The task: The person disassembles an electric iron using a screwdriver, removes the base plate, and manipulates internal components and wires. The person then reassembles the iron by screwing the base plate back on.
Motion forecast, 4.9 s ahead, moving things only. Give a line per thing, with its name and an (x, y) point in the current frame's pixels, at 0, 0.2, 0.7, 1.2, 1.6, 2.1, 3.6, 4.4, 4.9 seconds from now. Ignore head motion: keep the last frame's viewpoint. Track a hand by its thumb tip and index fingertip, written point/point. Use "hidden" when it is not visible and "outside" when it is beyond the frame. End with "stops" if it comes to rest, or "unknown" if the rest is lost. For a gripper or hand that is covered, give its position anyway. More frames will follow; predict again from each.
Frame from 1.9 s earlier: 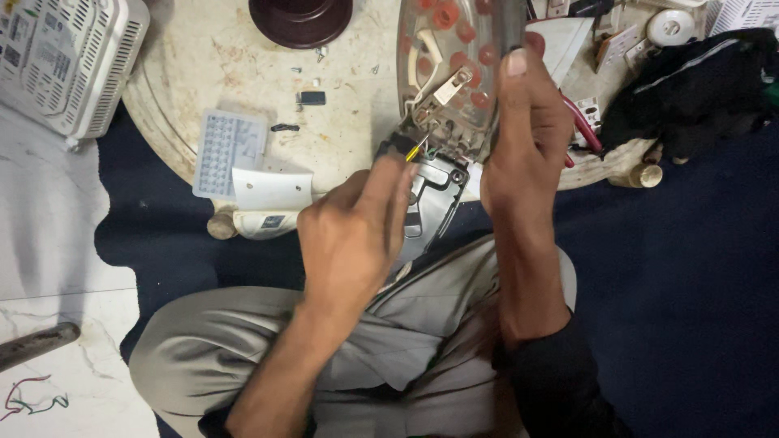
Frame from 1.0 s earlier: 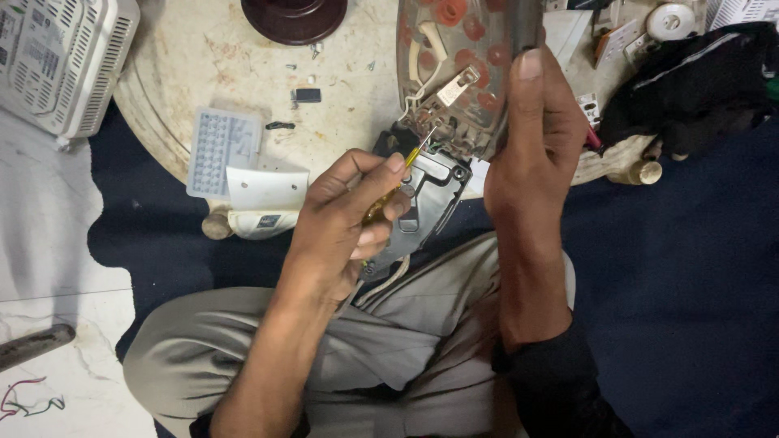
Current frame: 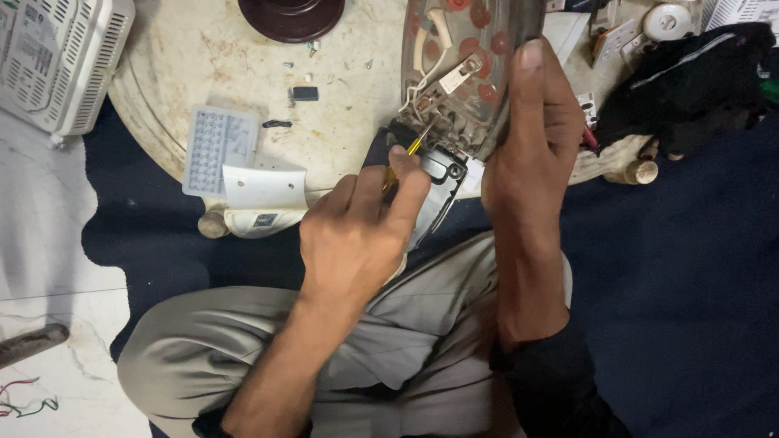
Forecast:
opened electric iron: (450, 100) (454, 99) (454, 105) (457, 105) (456, 105) (462, 108) (464, 108) (443, 109) (451, 108)
yellow tester screwdriver: (394, 170) (396, 172) (405, 164) (401, 187) (395, 189) (389, 183) (393, 164) (383, 164) (386, 165)
left hand: (389, 188)/(407, 151) (394, 180)/(406, 154) (404, 166)/(406, 160) (419, 186)/(405, 174) (419, 186)/(402, 168) (414, 182)/(402, 165) (392, 191)/(388, 163) (388, 166)/(383, 181) (378, 193)/(389, 158)
right hand: (537, 58)/(484, 64) (543, 60)/(493, 53) (565, 49)/(524, 16) (570, 47)/(522, 28) (568, 47)/(517, 28) (573, 48)/(523, 18) (559, 61)/(514, 35) (530, 78)/(496, 42) (545, 61)/(502, 42)

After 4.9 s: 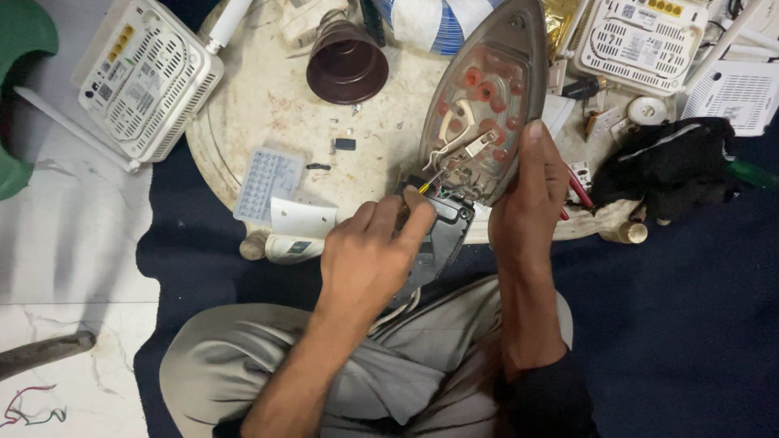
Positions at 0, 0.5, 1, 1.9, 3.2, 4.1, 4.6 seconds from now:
yellow tester screwdriver: (411, 201) (420, 195) (418, 209) (409, 228) (414, 192) (411, 226) (388, 192)
left hand: (402, 223)/(414, 195) (421, 209)/(417, 196) (422, 203)/(415, 216) (415, 198)/(421, 217) (420, 213)/(411, 196) (418, 191)/(427, 218) (400, 190)/(394, 187)
right hand: (537, 131)/(505, 116) (554, 129)/(528, 109) (557, 135)/(526, 113) (556, 131)/(524, 105) (553, 138)/(520, 115) (549, 143)/(515, 119) (563, 137)/(538, 105)

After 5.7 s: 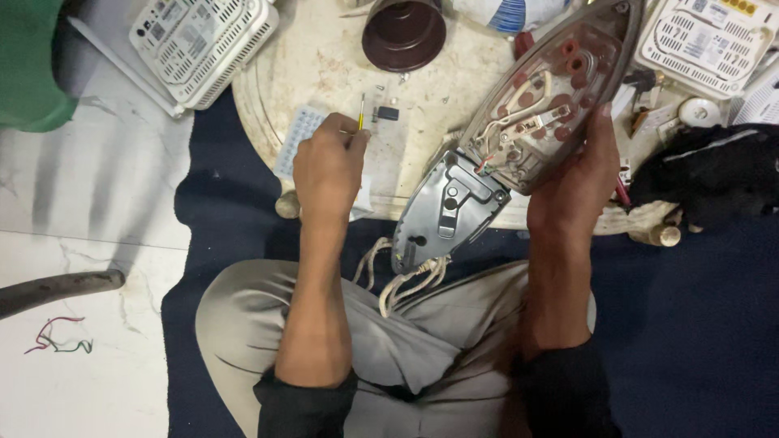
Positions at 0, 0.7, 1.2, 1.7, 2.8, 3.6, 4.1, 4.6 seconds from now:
yellow tester screwdriver: (360, 128) (382, 159) (405, 145) stops
green-handled screwdriver: hidden hidden hidden hidden (442, 221) (483, 244) (440, 152) (463, 152)
left hand: (365, 134)/(355, 135) (390, 151)/(368, 142) (312, 135)/(319, 123) (416, 170)/(412, 157) (453, 248)/(452, 243) (476, 250)/(471, 233) (387, 151)/(381, 131) (440, 166)/(421, 153)
right hand: (605, 117)/(580, 90) (610, 108)/(581, 93) (605, 110)/(579, 92) (618, 119)/(583, 103) (619, 124)/(598, 94) (616, 113)/(593, 90) (601, 113)/(576, 86) (596, 113)/(569, 88)

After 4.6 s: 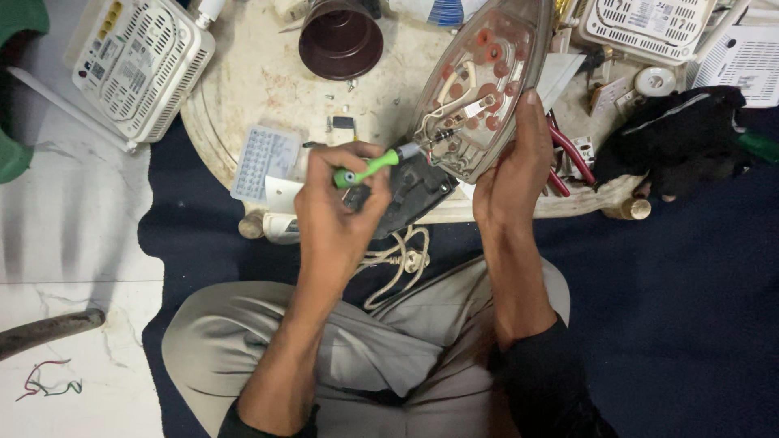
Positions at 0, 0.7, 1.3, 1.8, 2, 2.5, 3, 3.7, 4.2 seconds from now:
green-handled screwdriver: (389, 159) (392, 171) (411, 168) (410, 168) (410, 168) (410, 170) (406, 167) (405, 169) (412, 170)
left hand: (385, 171)/(361, 161) (395, 187)/(378, 164) (404, 192)/(395, 170) (405, 189)/(398, 171) (402, 189)/(395, 170) (406, 191)/(396, 169) (404, 186)/(388, 166) (400, 187)/(388, 169) (401, 197)/(399, 169)
right hand: (536, 98)/(509, 76) (542, 99)/(512, 76) (518, 103)/(491, 81) (514, 105)/(481, 103) (513, 108)/(479, 106) (516, 109)/(483, 96) (519, 109)/(485, 102) (525, 112)/(498, 82) (518, 117)/(483, 110)

